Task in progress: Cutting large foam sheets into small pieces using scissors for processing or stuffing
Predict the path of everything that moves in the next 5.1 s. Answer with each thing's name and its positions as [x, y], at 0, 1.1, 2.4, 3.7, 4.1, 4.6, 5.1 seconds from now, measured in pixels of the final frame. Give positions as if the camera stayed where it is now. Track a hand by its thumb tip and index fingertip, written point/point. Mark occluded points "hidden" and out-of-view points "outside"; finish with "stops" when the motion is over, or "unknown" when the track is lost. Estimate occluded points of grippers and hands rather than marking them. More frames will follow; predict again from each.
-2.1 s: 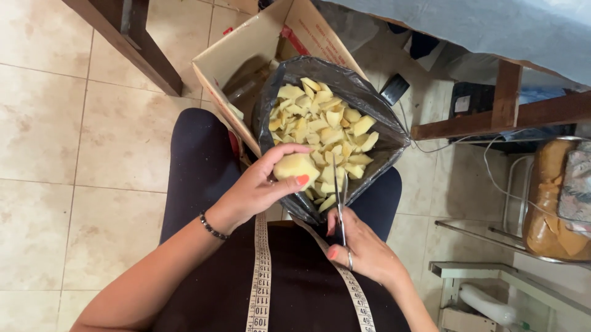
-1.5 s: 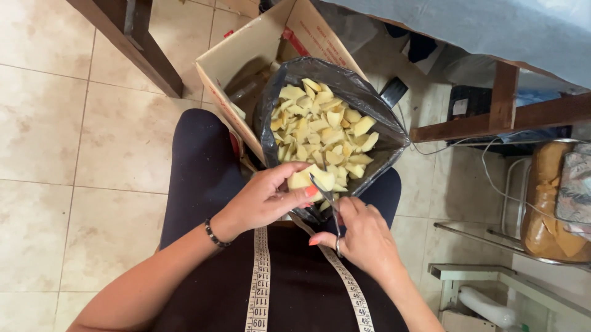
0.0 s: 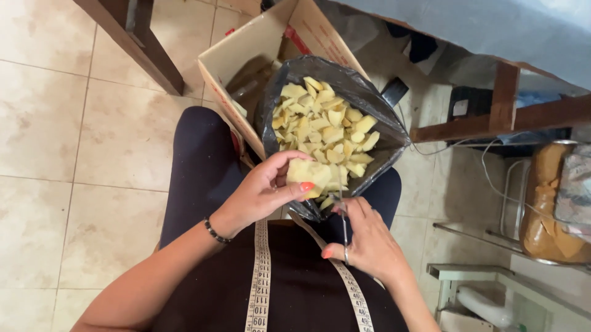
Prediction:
metal scissors: [343, 208] [331, 200] [334, 200] [342, 201] [332, 202] [331, 198] [332, 207]
small yellow foam chunk: [308, 176] [297, 167] [306, 174] [302, 169] [313, 182] [302, 168] [318, 178]
left hand: [310, 189]/[313, 165] [298, 174]/[297, 157] [314, 182]/[314, 162] [311, 183]/[313, 154] [312, 192]/[319, 178] [305, 175]/[309, 155] [318, 190]/[313, 173]
right hand: [323, 253]/[335, 211] [316, 233]/[342, 235] [323, 235]/[337, 226] [329, 248]/[337, 221] [312, 240]/[338, 212] [319, 231]/[338, 228] [312, 244]/[339, 219]

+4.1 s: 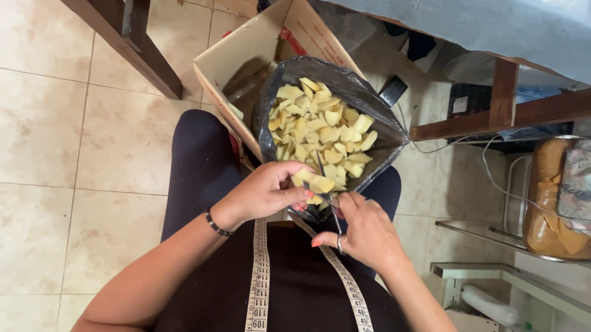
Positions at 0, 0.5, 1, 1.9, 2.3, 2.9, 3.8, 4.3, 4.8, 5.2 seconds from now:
metal scissors: [331, 203] [330, 199] [331, 208] [325, 204] [331, 199] [340, 208] [329, 204] [331, 217] [326, 204] [336, 204]
small yellow foam chunk: [311, 184] [301, 170] [316, 179] [304, 177] [294, 167] [313, 170] [304, 179] [319, 183] [311, 179] [299, 168]
left hand: [310, 193]/[318, 179] [303, 176]/[308, 156] [317, 191]/[311, 175] [314, 180]/[306, 171] [306, 174]/[312, 149] [308, 180]/[313, 157] [308, 185]/[308, 175] [315, 188]/[318, 177] [312, 183]/[311, 176] [305, 174]/[314, 155]
right hand: [311, 241]/[338, 213] [318, 232]/[338, 229] [311, 245]/[338, 219] [311, 233]/[330, 235] [315, 239]/[337, 235] [326, 258]/[335, 218] [314, 239]/[343, 236] [320, 255]/[327, 232] [310, 238]/[333, 236] [325, 250]/[332, 233]

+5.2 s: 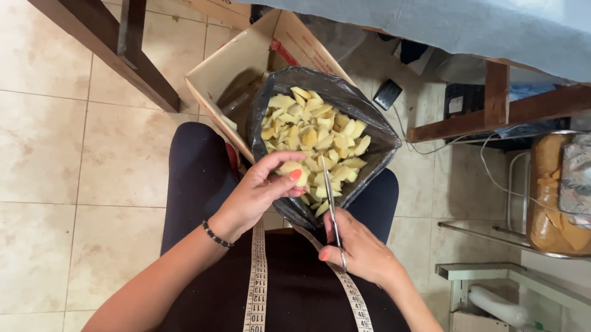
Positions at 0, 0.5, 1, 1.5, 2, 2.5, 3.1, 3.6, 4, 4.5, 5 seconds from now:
metal scissors: [331, 207] [324, 204] [325, 203] [322, 202] [320, 205] [333, 209] [319, 212] [330, 193] [327, 206] [323, 198] [373, 179]
small yellow foam chunk: [293, 172] [312, 185] [300, 175] [310, 185] [302, 187] [305, 182] [304, 188] [293, 163] [319, 177] hidden hidden
left hand: [299, 177]/[307, 159] [309, 198]/[311, 179] [302, 179]/[298, 165] [310, 197]/[289, 177] [311, 197]/[291, 174] [305, 195]/[313, 173] [303, 198]/[281, 169] [291, 169]/[291, 146] [320, 184]/[315, 173] [311, 179]/[304, 175] [317, 190]/[332, 163]
right hand: [322, 253]/[330, 236] [304, 250]/[328, 211] [311, 241]/[341, 237] [304, 246]/[334, 210] [308, 241]/[336, 240] [316, 257]/[340, 224] [309, 251]/[343, 236] [327, 240]/[340, 233] [325, 251]/[325, 235] [309, 234]/[327, 237] [346, 212]/[352, 207]

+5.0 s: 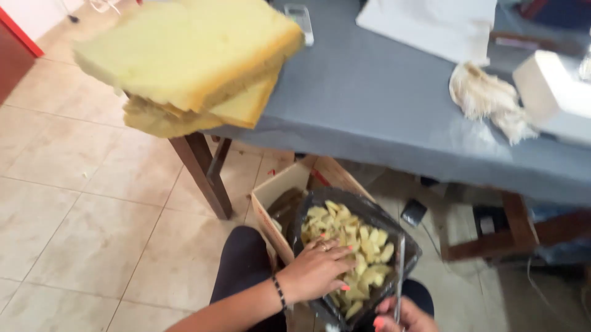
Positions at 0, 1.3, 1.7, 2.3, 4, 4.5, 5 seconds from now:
metal scissors: [399, 286] [399, 267] [405, 267] [407, 263] hidden hidden [412, 269]
large yellow foam sheet: [189, 51] [189, 51] hidden hidden [222, 38] [219, 29] [329, 66]
black-lined bin of foam pieces: [353, 254] [338, 249] [330, 252] [334, 249] [363, 248] stops
left hand: [345, 288]/[357, 264] [322, 300]/[349, 253] [308, 242]/[314, 234] [341, 246]/[329, 245] [171, 110]/[180, 53] [157, 55]/[167, 36] [169, 132]/[176, 119]
right hand: [375, 320]/[381, 314] [380, 267]/[382, 275] [381, 272]/[385, 280] [382, 269]/[386, 279] unknown

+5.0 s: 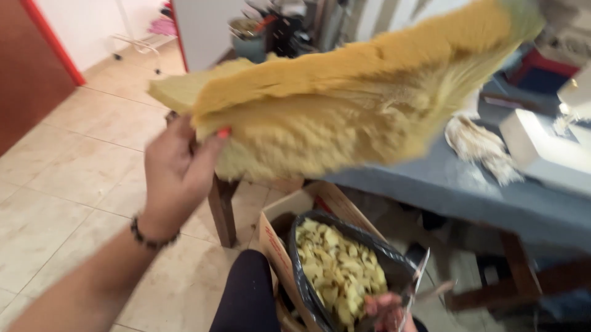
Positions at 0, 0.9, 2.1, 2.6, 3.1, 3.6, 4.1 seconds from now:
metal scissors: [412, 297] [408, 238] [346, 312] [357, 312] [349, 312] [349, 312] [362, 325]
large yellow foam sheet: [342, 106] [300, 232] [263, 261] [260, 262] [268, 266] [269, 268] [261, 259]
left hand: [221, 137]/[227, 128] [303, 283]/[304, 251] [268, 290]/[260, 269] [262, 284]/[255, 265] [272, 291]/[267, 270] [271, 293]/[264, 271] [265, 286]/[261, 270]
right hand: outside/[382, 298] [379, 272]/[386, 248] [331, 330]/outside outside outside [337, 330]/outside outside

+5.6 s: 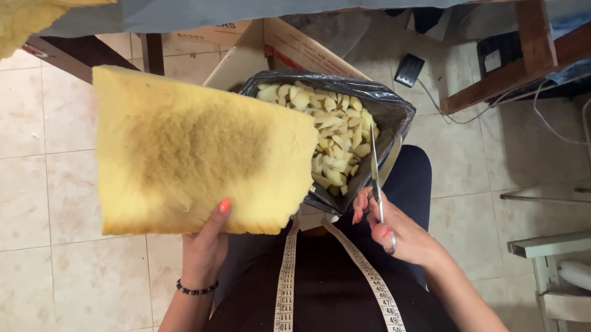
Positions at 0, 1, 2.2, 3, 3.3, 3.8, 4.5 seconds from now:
metal scissors: [377, 184] [349, 180] [480, 136] [351, 181] [344, 173] [337, 184] [406, 173]
large yellow foam sheet: [203, 154] [213, 154] [355, 140] [260, 158] [254, 157] [247, 161] [285, 156]
left hand: [225, 204]/[206, 176] [234, 203]/[219, 183] [311, 181]/[279, 111] [227, 174]/[211, 145] [220, 165]/[210, 149] [218, 164]/[208, 146] [222, 177]/[224, 165]
right hand: [371, 226]/[363, 215] [344, 204]/[354, 212] [401, 172]/[407, 161] [333, 213]/[342, 205] [328, 207]/[338, 207] [328, 208]/[331, 221] [416, 204]/[401, 212]

